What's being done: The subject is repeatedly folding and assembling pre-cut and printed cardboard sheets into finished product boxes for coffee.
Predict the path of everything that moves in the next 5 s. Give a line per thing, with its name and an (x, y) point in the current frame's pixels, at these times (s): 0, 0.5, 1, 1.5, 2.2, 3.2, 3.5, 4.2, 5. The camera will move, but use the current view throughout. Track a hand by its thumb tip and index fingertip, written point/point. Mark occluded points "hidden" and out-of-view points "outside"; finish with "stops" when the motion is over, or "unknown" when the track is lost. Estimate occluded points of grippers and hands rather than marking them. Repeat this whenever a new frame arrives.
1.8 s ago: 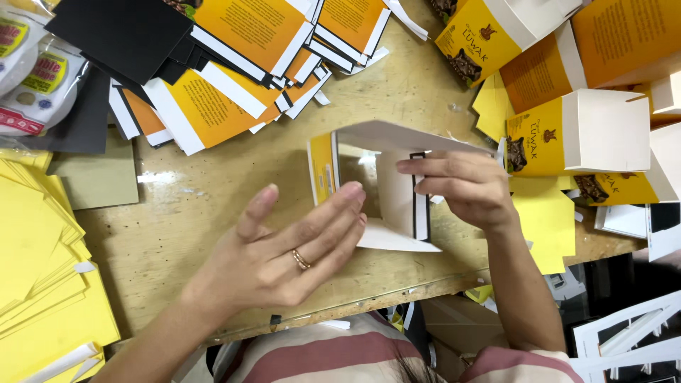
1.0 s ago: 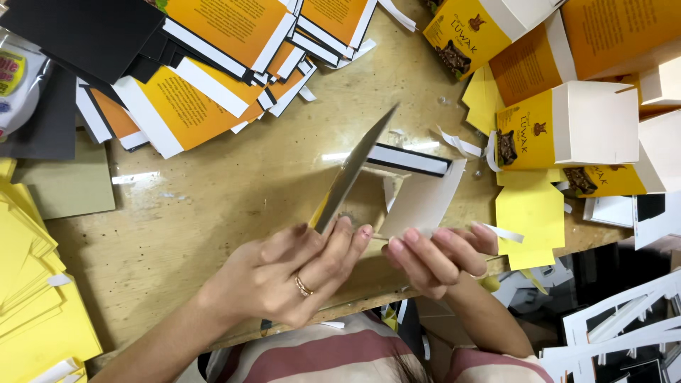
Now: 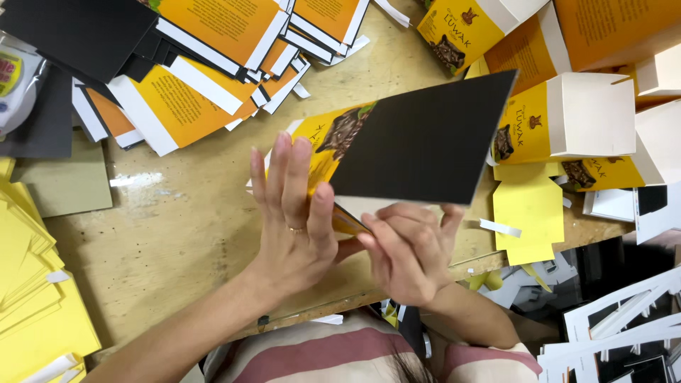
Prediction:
yellow Luwak coffee box with black bottom: (356, 160) (339, 154) (330, 149) (318, 155) (327, 204) (360, 250) (351, 242) (354, 248) (361, 224)
white tape backing strip: hidden hidden hidden (335, 217) (396, 239) hidden hidden hidden hidden
white tape backing strip: hidden hidden hidden hidden (366, 188) (345, 257) (339, 234) (345, 242) (348, 241)
left hand: (382, 232)/(324, 190) (356, 187)/(368, 193) (354, 190)/(376, 189) (346, 193)/(366, 190) (321, 280)/(300, 135) (334, 274)/(355, 196) (324, 251)/(344, 184) (324, 257)/(346, 188) (330, 262)/(338, 161)
right hand: (365, 230)/(369, 213) (366, 232)/(367, 222) (363, 230)/(366, 216) (356, 211)/(367, 215) (475, 256)/(475, 254) (416, 300)/(412, 285) (402, 277)/(413, 270) (428, 295)/(404, 277) (440, 240)/(431, 247)

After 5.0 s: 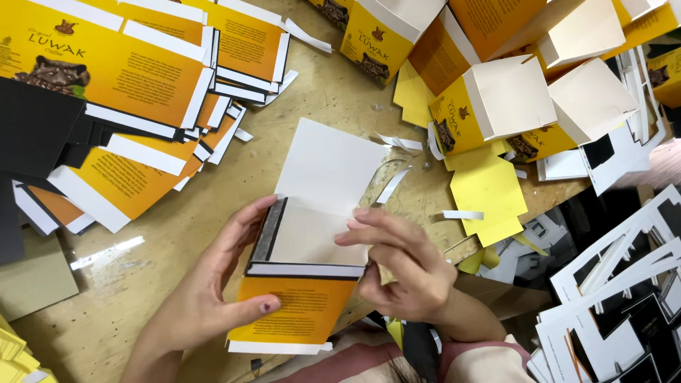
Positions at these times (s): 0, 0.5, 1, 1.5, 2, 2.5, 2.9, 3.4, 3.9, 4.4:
yellow Luwak coffee box with black bottom: (303, 255) (297, 240) (296, 249) (294, 250) (288, 253) (285, 259) (281, 255) (282, 255) stops
white tape backing strip: (306, 270) (368, 300) stops
left hand: (279, 300)/(273, 200) (290, 302)/(236, 216) (271, 337)/(241, 221) (244, 286)/(239, 221) (250, 285)/(205, 234) (269, 336)/(254, 278) (267, 310)/(245, 274) (259, 297)/(251, 274) (263, 298)/(240, 259) (307, 311)/(230, 212)
right hand: (380, 252)/(374, 260) (396, 258)/(390, 222) (354, 278)/(336, 229) (355, 271)/(343, 228) (355, 299)/(336, 242) (338, 290)/(331, 240) (332, 285)/(330, 240) (324, 279)/(326, 240) (325, 279)/(331, 236) (361, 228)/(364, 214)

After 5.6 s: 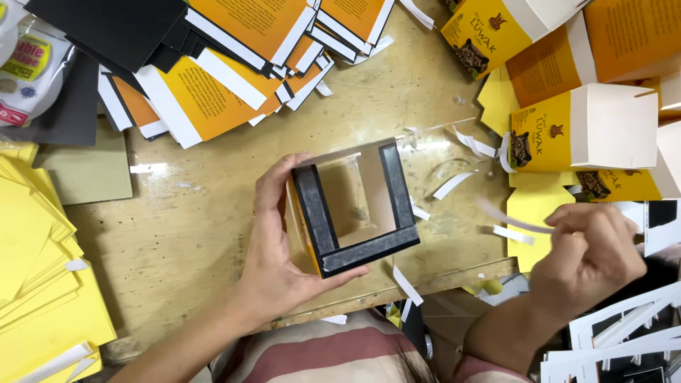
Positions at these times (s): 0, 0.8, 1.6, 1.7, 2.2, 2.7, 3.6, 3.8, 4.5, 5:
yellow Luwak coffee box with black bottom: (351, 207) (361, 218) (351, 220) (350, 221) (346, 219) (351, 221) (359, 219) (364, 222) (368, 200) (394, 181)
left hand: (366, 267)/(293, 161) (347, 283)/(334, 179) (351, 284)/(336, 193) (350, 283)/(335, 194) (347, 285)/(338, 207) (351, 286)/(343, 225) (347, 274)/(338, 206) (356, 290)/(338, 215) (349, 260)/(292, 133) (402, 220)/(373, 85)
right hand: (562, 235)/(541, 238) (397, 268)/(391, 180) (400, 278)/(379, 197) (400, 273)/(375, 203) (403, 271)/(373, 206) (392, 278)/(370, 220) (322, 278)/(306, 248) (369, 276)/(365, 207) (383, 279)/(395, 281) (402, 197)/(448, 156)

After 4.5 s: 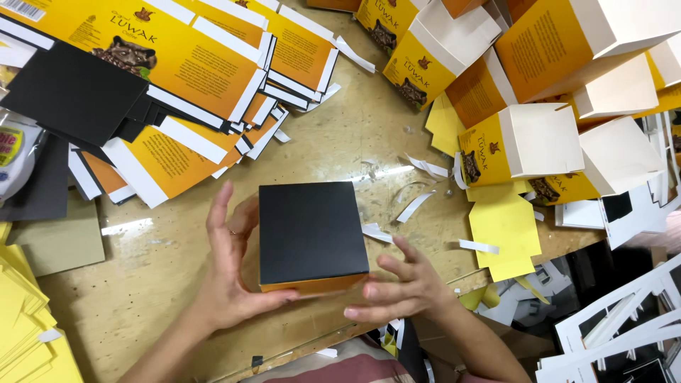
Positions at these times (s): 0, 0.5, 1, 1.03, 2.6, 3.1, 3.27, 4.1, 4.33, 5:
yellow Luwak coffee box with black bottom: (312, 236) (336, 215) (424, 104) (424, 104) hidden (423, 118) stops
yellow Luwak coffee box blank with black flap: (130, 45) (130, 45) (130, 45) (130, 45) (452, 144) (345, 230) (329, 238) (333, 224) stops
white tape backing strip: hidden hidden hidden hidden hidden hidden hidden (338, 238) (332, 228) (330, 218)
left hand: (305, 294)/(234, 186) (343, 251)/(304, 135) (250, 118)/(218, 80) (250, 118)/(217, 79) (244, 273)/(233, 295) (214, 275)/(209, 239) (241, 280)/(201, 262) (319, 284)/(309, 224) (319, 293)/(304, 232) (320, 294)/(306, 235)
right hand: (349, 308)/(352, 309) (359, 226)/(384, 186) (387, 148)/(455, 124) (387, 148)/(454, 122) (476, 199)/(484, 181) (451, 248)/(452, 242) (418, 280)/(418, 261) (344, 228)/(329, 205) (338, 224)/(329, 209) (330, 218)/(332, 212)

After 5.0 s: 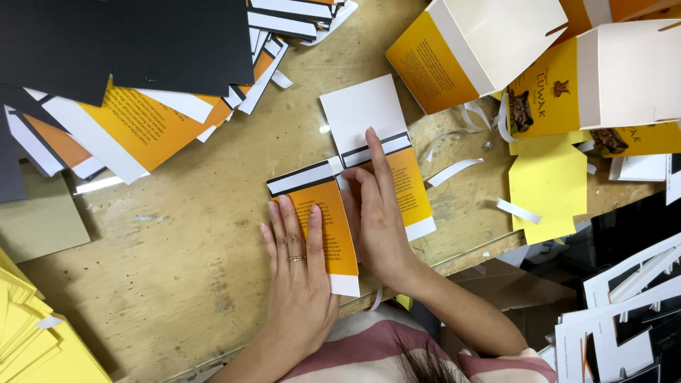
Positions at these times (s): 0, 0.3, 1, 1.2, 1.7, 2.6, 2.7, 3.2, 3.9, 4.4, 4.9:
white tape backing strip: (344, 186) (348, 195) (357, 217) (351, 189) (346, 179) (358, 204) (357, 201) (363, 224) hidden hidden hidden
left hand: (335, 270)/(316, 210) (333, 269)/(316, 208) (334, 263)/(317, 209) (339, 259)/(317, 209) (340, 259)/(318, 207) (335, 257)/(318, 204) (334, 255)/(318, 205) (341, 254)/(317, 205) (361, 261)/(324, 204) (378, 262)/(335, 199) (379, 268)/(331, 200)
right hand: (344, 186)/(346, 177) (347, 174)/(350, 176) (355, 188)/(355, 178) (352, 184)/(353, 175) (351, 177)/(354, 177) (357, 178)/(360, 173) (355, 176)/(360, 174) (363, 233)/(374, 234) (398, 211)/(395, 198) (391, 209)/(348, 173) (438, 219)/(420, 218)

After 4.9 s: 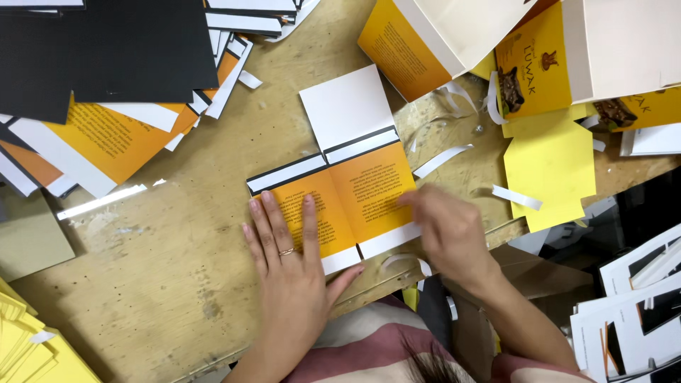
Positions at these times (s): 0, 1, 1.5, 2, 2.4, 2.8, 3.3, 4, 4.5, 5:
yellow Luwak coffee box blank with black flap: (338, 200) (318, 289) (270, 254) (296, 200) (247, 190) (253, 237) (260, 251) (254, 238) (273, 247) (261, 253)
left hand: (366, 263)/(306, 196) (308, 344)/(262, 197) (255, 337)/(262, 254) (229, 247)/(232, 234) (184, 252)/(155, 296) (256, 292)/(206, 297) (292, 340)/(286, 332) (285, 306)/(265, 294) outside/(253, 313) (242, 356)/(257, 327)
right hand: (424, 208)/(405, 209) outside/(325, 185) (296, 373)/(341, 140) (380, 161)/(366, 178) (345, 196)/(347, 217) (316, 233)/(282, 257) (331, 271)/(315, 306) (317, 278)/(300, 271) (323, 247)/(320, 247) (391, 335)/(375, 329)

